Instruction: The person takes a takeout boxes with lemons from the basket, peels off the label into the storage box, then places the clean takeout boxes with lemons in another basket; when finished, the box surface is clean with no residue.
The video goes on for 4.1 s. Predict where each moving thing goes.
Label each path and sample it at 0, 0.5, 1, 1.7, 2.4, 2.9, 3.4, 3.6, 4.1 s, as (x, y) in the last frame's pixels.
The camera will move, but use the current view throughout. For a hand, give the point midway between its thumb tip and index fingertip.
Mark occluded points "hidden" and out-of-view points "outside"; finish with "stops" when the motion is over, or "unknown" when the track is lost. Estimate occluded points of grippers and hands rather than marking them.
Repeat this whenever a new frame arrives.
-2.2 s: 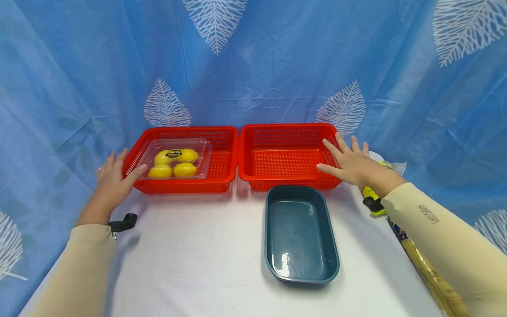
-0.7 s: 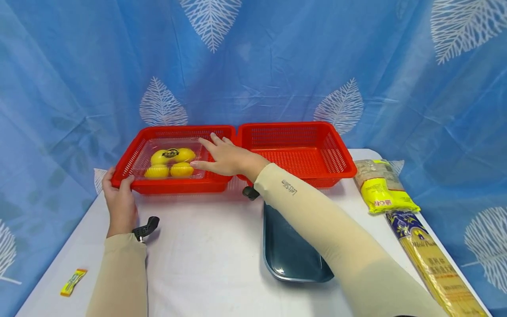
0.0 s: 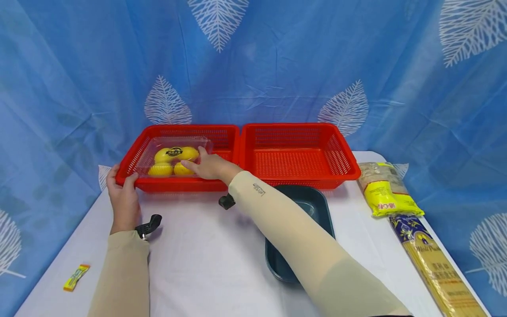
clear plastic takeout box with lemons: (174, 158) (175, 158) (176, 157) (177, 156) (179, 147) (178, 145) (177, 144) (176, 146) (178, 152)
black and gold label sticker: (174, 151) (175, 152) (176, 151) (176, 150) (180, 140) (179, 138) (178, 136) (178, 138) (180, 143)
right hand: (191, 156) (194, 154) (198, 152) (201, 148) (206, 139) (206, 138) (207, 138) (207, 139) (211, 144)

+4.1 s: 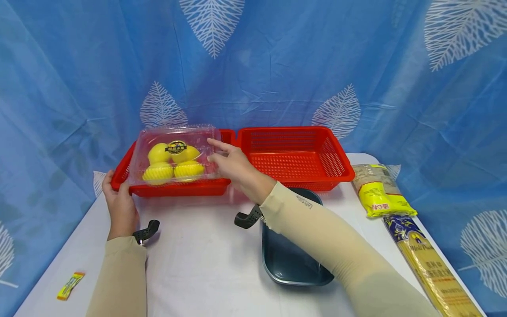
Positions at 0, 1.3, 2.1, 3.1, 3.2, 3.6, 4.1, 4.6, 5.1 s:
clear plastic takeout box with lemons: (174, 156) (187, 182) (191, 203) (202, 229) (203, 231) (204, 234) (198, 235) stops
black and gold label sticker: (176, 147) (188, 173) (194, 191) (201, 220) (202, 222) (201, 228) (198, 226) stops
left hand: (121, 173) (120, 175) (119, 174) (118, 173) (118, 173) (118, 174) (119, 174) (110, 173) (113, 179)
right hand: (207, 148) (225, 172) (234, 190) (240, 215) (240, 217) (237, 221) (233, 225) stops

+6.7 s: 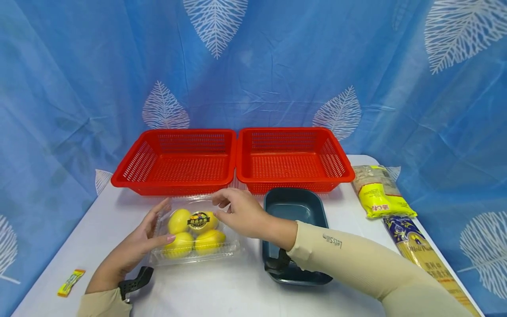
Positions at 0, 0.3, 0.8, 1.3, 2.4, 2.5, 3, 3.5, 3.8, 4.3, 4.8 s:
black and gold label sticker: (199, 220) (196, 221) (196, 221) (195, 225) (213, 220) (223, 218) (269, 220) (290, 236) stops
right hand: (212, 209) (199, 216) (195, 217) (195, 218) (215, 213) (225, 210) (270, 210) (289, 225) (289, 222) (280, 197) (300, 179)

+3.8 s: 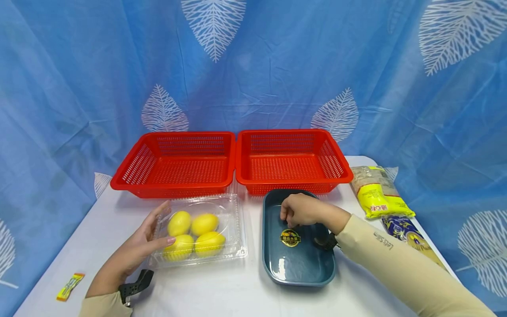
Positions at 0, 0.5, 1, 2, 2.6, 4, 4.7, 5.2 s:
clear plastic takeout box with lemons: (196, 232) (196, 232) (195, 232) (196, 232) (197, 232) (199, 229) (198, 229) (200, 218)
left hand: (171, 221) (171, 221) (170, 221) (171, 221) (171, 222) (169, 216) (162, 216) (158, 202)
right hand: (288, 223) (279, 198) (299, 179) (334, 177) (341, 175) stops

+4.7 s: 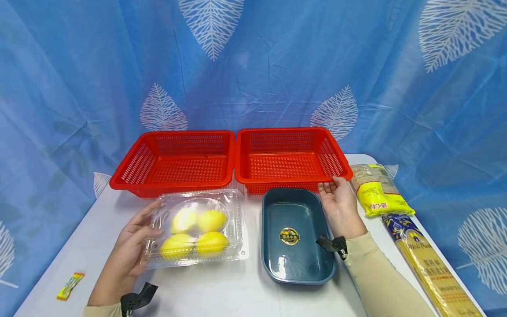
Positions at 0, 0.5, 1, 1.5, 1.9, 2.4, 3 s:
clear plastic takeout box with lemons: (197, 228) (199, 218) (218, 175) (244, 148) (271, 144) (286, 155) (287, 159)
left hand: (160, 215) (156, 202) (176, 157) (214, 132) (247, 128) (265, 138) (265, 143)

